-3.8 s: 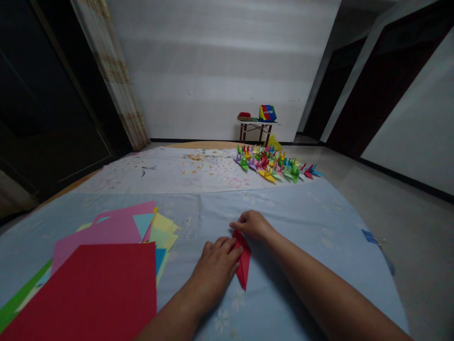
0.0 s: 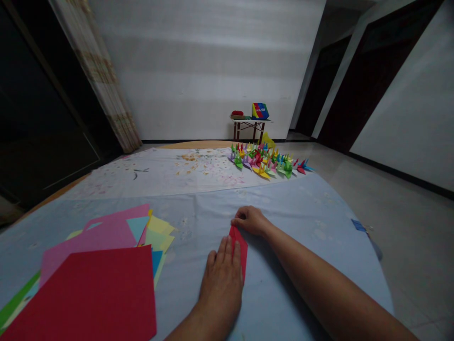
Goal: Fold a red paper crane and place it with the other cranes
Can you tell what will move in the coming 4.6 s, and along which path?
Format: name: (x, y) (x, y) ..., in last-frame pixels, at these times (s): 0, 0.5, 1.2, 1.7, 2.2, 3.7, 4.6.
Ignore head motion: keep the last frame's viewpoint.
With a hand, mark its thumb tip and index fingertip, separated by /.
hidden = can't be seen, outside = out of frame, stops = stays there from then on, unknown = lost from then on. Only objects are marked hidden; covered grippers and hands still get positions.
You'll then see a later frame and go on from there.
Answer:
left hand: (231, 272)/(237, 246) (234, 271)/(237, 246) (237, 269)/(237, 246) (249, 290)/(242, 258) (224, 287)/(237, 258) (255, 309)/(252, 270) (254, 284)/(252, 265)
right hand: (232, 221)/(236, 223) (230, 226)/(235, 225) (237, 239)/(234, 238) (238, 242)/(235, 240) (238, 242)/(235, 239) (237, 236)/(232, 230) (243, 235)/(245, 235)

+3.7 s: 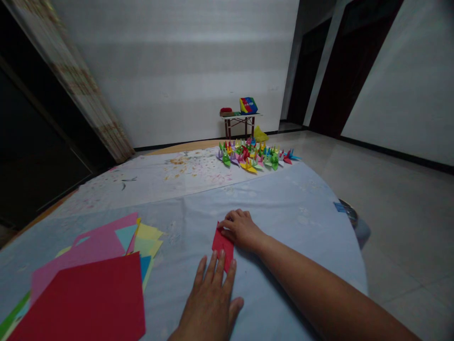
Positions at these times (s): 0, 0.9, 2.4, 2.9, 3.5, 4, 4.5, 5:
left hand: (238, 299)/(236, 263) (235, 276)/(234, 259) (214, 238)/(212, 230) (216, 246)/(213, 223) (210, 245)/(214, 229) (213, 241)/(217, 228) (213, 239)/(217, 227) (221, 242)/(221, 231)
right hand: (222, 234)/(218, 228) (227, 232)/(230, 232) (223, 247)/(216, 231) (232, 237)/(223, 237) (229, 249)/(223, 247) (228, 247)/(227, 246) (229, 242)/(230, 244) (227, 229)/(227, 231)

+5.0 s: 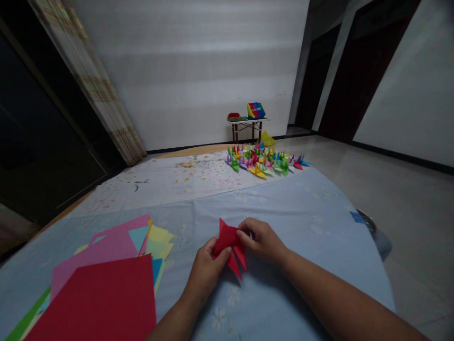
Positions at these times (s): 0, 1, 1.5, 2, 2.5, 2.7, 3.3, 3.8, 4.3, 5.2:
red folded origami paper: (231, 246) (225, 244) (225, 245) (226, 244) (225, 245) (226, 244) (227, 246) (220, 244) stops
left hand: (233, 248)/(232, 236) (228, 249)/(213, 223) (227, 248)/(213, 224) (226, 251)/(215, 226) (223, 239)/(216, 226) (225, 240)/(208, 224) (222, 238)/(222, 228) (219, 237)/(215, 230) (222, 239)/(218, 231) (224, 240)/(218, 234)
right hand: (239, 234)/(239, 237) (239, 244)/(229, 240) (236, 244)/(229, 241) (242, 243)/(230, 238) (235, 240)/(233, 237) (237, 240)/(234, 239) (236, 241)/(234, 241) (234, 234)/(227, 241) (231, 237)/(227, 238) (229, 241)/(226, 241)

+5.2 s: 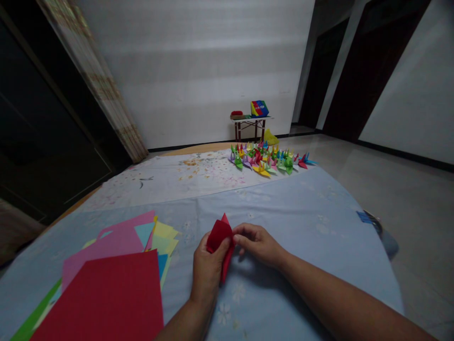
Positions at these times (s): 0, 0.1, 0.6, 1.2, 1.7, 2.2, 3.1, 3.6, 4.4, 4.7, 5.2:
red folded origami paper: (223, 242) (223, 242) (223, 242) (230, 246) (232, 245) (235, 249) (237, 257) (238, 258) (238, 257) (237, 252) (239, 253)
left hand: (229, 237)/(223, 231) (229, 237)/(223, 231) (232, 237)/(225, 233) (239, 242)/(232, 232) (242, 246)/(234, 229) (245, 250)/(237, 232) (245, 260)/(237, 235) (245, 260)/(228, 230) (236, 247)/(216, 225) (240, 248)/(219, 225) (239, 260)/(246, 246)
right hand: (234, 239)/(231, 238) (234, 239)/(230, 239) (235, 237)/(232, 244) (236, 239)/(237, 241) (237, 234)/(241, 239) (237, 232)/(242, 238) (239, 231)/(240, 236) (238, 233)/(240, 237) (238, 231)/(239, 234) (238, 229)/(238, 233) (240, 233)/(238, 236)

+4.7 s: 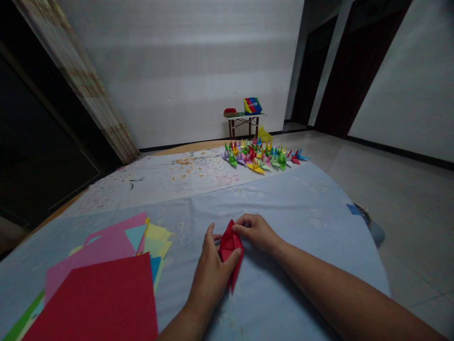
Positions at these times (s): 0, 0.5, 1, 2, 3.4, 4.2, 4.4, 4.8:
red folded origami paper: (232, 251) (234, 251) (234, 246) (234, 244) (233, 244) (231, 247) (231, 256) (224, 255)
left hand: (235, 247)/(213, 224) (235, 258)/(241, 244) (234, 264)/(248, 255) (235, 268)/(248, 253) (238, 269)/(247, 254) (225, 235)/(219, 227) (227, 237)/(226, 235) (223, 236)/(224, 234)
right hand: (233, 228)/(233, 232) (235, 231)/(233, 234) (235, 231)/(234, 231) (236, 227)/(233, 231) (238, 216)/(239, 223) (231, 229)/(234, 230) (229, 235)/(230, 235) (227, 235)/(227, 225)

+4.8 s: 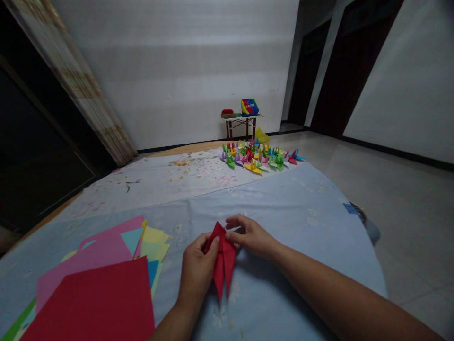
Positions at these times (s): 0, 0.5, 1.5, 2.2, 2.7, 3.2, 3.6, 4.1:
red folded origami paper: (223, 257) (220, 246) (229, 253) (236, 251) (237, 254) (235, 253) (237, 253) (236, 261)
left hand: (222, 238)/(223, 236) (217, 235)/(218, 230) (224, 236)/(224, 230) (225, 238)/(229, 229) (234, 242)/(231, 232) (233, 241)/(230, 234) (224, 236)/(223, 231) (224, 236)/(221, 233)
right hand: (226, 237)/(225, 226) (223, 237)/(225, 223) (226, 235)/(228, 237) (227, 232)/(232, 236) (227, 234)/(233, 237) (228, 235)/(230, 239) (227, 236)/(232, 240) (228, 248)/(230, 248)

